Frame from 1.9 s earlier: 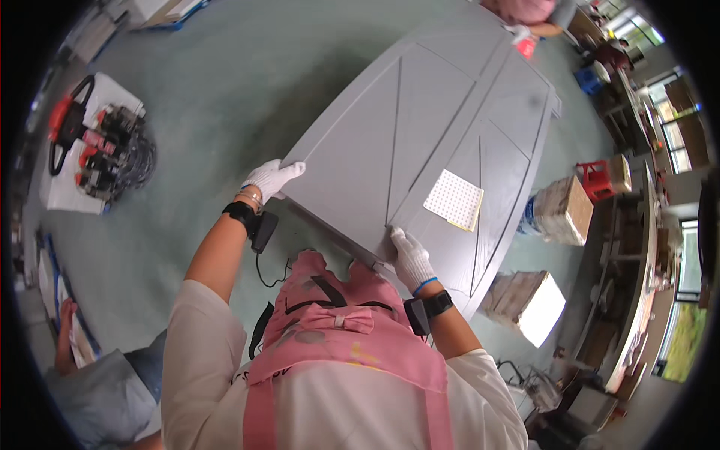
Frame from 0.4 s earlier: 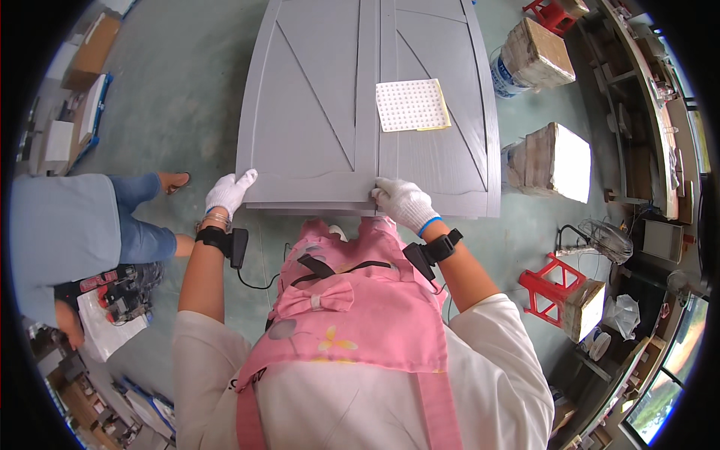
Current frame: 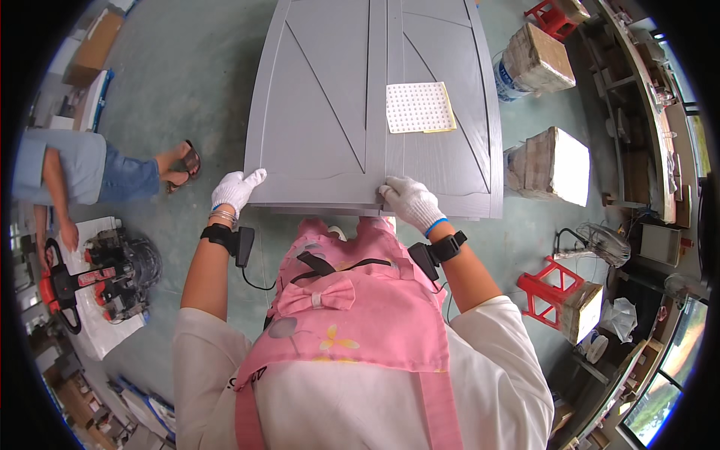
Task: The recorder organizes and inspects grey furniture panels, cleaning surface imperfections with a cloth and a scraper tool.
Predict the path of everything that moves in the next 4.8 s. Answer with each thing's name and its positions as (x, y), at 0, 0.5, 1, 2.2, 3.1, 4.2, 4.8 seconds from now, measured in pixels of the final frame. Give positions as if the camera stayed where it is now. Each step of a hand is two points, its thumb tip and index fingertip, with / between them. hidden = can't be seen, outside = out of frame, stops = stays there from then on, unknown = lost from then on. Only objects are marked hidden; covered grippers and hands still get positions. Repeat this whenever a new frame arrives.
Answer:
grey panel with diagonal braces: (327, 70) (325, 77) (321, 78) (314, 83) (311, 88) (268, 134) (254, 207)
left hand: (266, 171)/(238, 177) (262, 179)/(244, 181) (257, 184)/(236, 187) (233, 188)/(233, 199) (239, 219)/(236, 209) (240, 268)/(229, 256) (249, 325)/(239, 311)
right hand: (383, 191)/(389, 192) (378, 224)/(389, 186) (380, 225)/(394, 203) (359, 233)/(358, 234) (384, 240)/(389, 230) (358, 269)/(379, 264) (355, 318)/(372, 311)

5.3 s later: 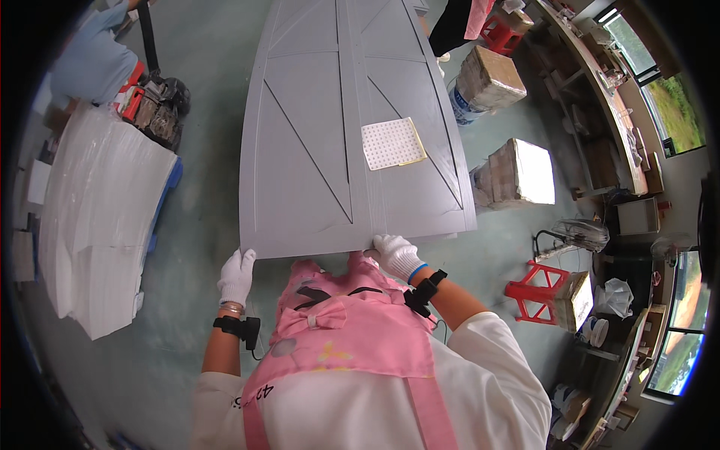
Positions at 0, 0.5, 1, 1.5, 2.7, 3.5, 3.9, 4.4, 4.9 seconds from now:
grey panel with diagonal braces: (306, 96) (305, 68) (317, 64) (409, 12) stops
left hand: (251, 251)/(243, 251) (236, 232)/(228, 231) (237, 237)/(230, 235) (255, 255)/(252, 253) (498, 273)/(489, 270) (549, 203)/(545, 207) (555, 185)/(547, 189) (562, 141)/(555, 146) (557, 121)/(555, 126)
right hand: (368, 253)/(378, 246) (361, 237)/(368, 230) (367, 245)/(368, 239) (450, 284)/(452, 286) (532, 343)/(525, 347) (574, 282)/(568, 289) (591, 247)/(585, 253) (596, 191)/(594, 198) (592, 159)/(590, 165)

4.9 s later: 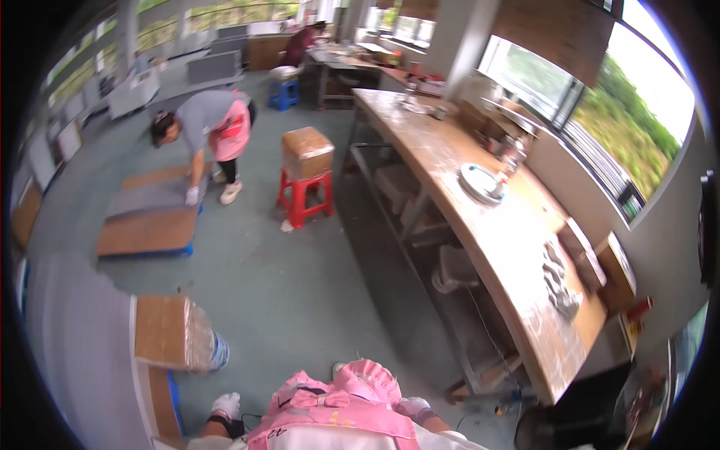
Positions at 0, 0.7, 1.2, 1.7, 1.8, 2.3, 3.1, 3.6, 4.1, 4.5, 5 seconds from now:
left hand: (238, 397)/(238, 405) (222, 359)/(221, 364) (205, 300)/(207, 308) (216, 321)/(224, 328) (216, 318)/(223, 325) (221, 322)/(224, 327) (198, 281)/(203, 286) (157, 239)/(161, 241) (148, 227)/(151, 228) (147, 216)/(149, 216) (157, 201)/(158, 202)
right hand: (400, 400)/(403, 405) (348, 272)/(351, 277) (318, 234)/(320, 243) (301, 213)/(304, 214) (300, 214)/(304, 215) (303, 218)/(308, 217) (297, 201)/(300, 202) (265, 196)/(268, 198) (249, 199)/(253, 203) (222, 173)/(227, 178) (206, 163)/(210, 167)

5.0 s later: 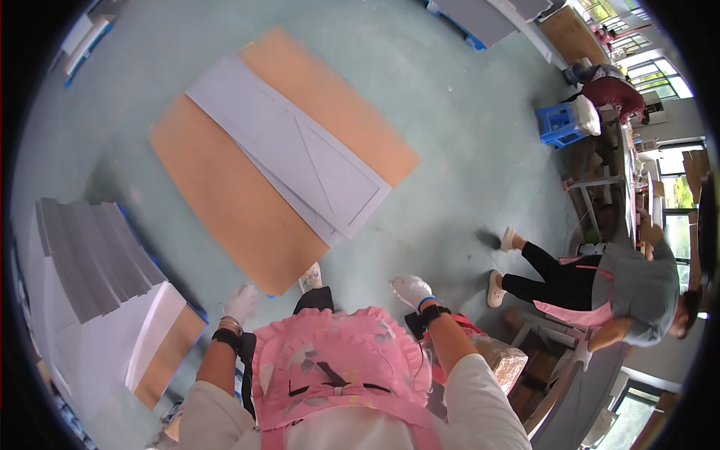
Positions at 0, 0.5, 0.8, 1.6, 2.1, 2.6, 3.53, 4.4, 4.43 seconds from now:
small stack of long grey panels: (283, 146) (283, 146) (309, 168) (307, 174) (306, 175) (307, 176) (305, 182) (289, 153) (291, 152)
left hand: (251, 285)/(253, 287) (299, 234)/(303, 239) (309, 230)/(314, 238) (313, 223)/(319, 233) (317, 226)/(315, 231) (317, 223)/(318, 236) (305, 234)/(312, 243) (323, 250)/(313, 266) (329, 255)/(320, 270)
right hand: (395, 282)/(395, 283) (379, 202)/(387, 197) (375, 183)/(385, 175) (369, 200)/(375, 206) (367, 198)/(365, 208) (364, 195)/(376, 192) (360, 195)/(372, 201) (398, 209)/(415, 208) (405, 210)/(421, 209)

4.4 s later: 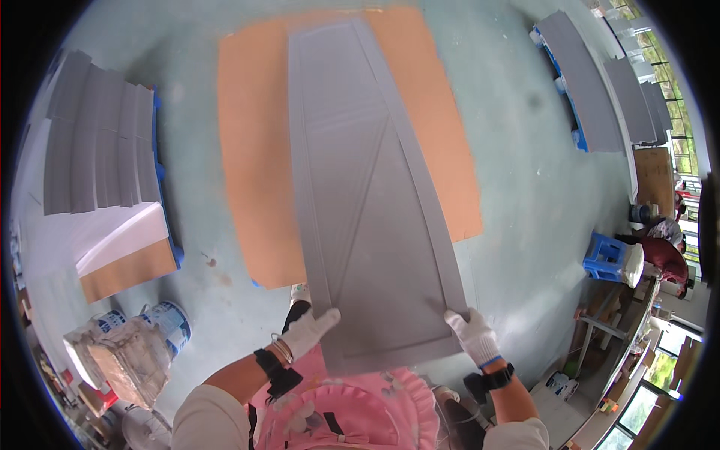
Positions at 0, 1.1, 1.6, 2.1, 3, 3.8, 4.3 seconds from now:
small stack of long grey panels: (362, 174) (441, 306) (466, 331) (423, 449) outside outside outside
left hand: (337, 313)/(318, 310) (355, 258)/(342, 277) (348, 283)/(372, 294) (318, 239)/(368, 252) outside/(341, 439) outside outside
right hand: (447, 315)/(461, 315) (499, 439)/(514, 422) outside outside outside unknown

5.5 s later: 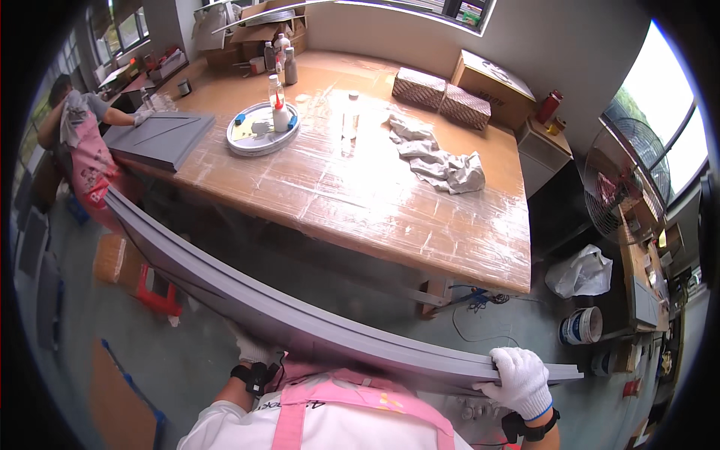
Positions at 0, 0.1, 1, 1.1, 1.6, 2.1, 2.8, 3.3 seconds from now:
small stack of long grey panels: (315, 335) (327, 327) (401, 241) (403, 240) (429, 248) (428, 247) (422, 241) (436, 229)
left hand: (224, 317)/(254, 302) (233, 312)/(264, 296) (383, 272)/(354, 278) (372, 277)/(366, 277) (378, 274)/(384, 272) (381, 273)/(386, 273) (314, 234)/(325, 242) (323, 215)/(331, 225)
right hand: (478, 385)/(496, 359) (488, 373)/(504, 345) (542, 247)/(542, 232) (539, 244)/(539, 231) (530, 243)/(528, 234) (544, 232)/(546, 228) (522, 301)/(507, 308) (523, 288)/(516, 291)

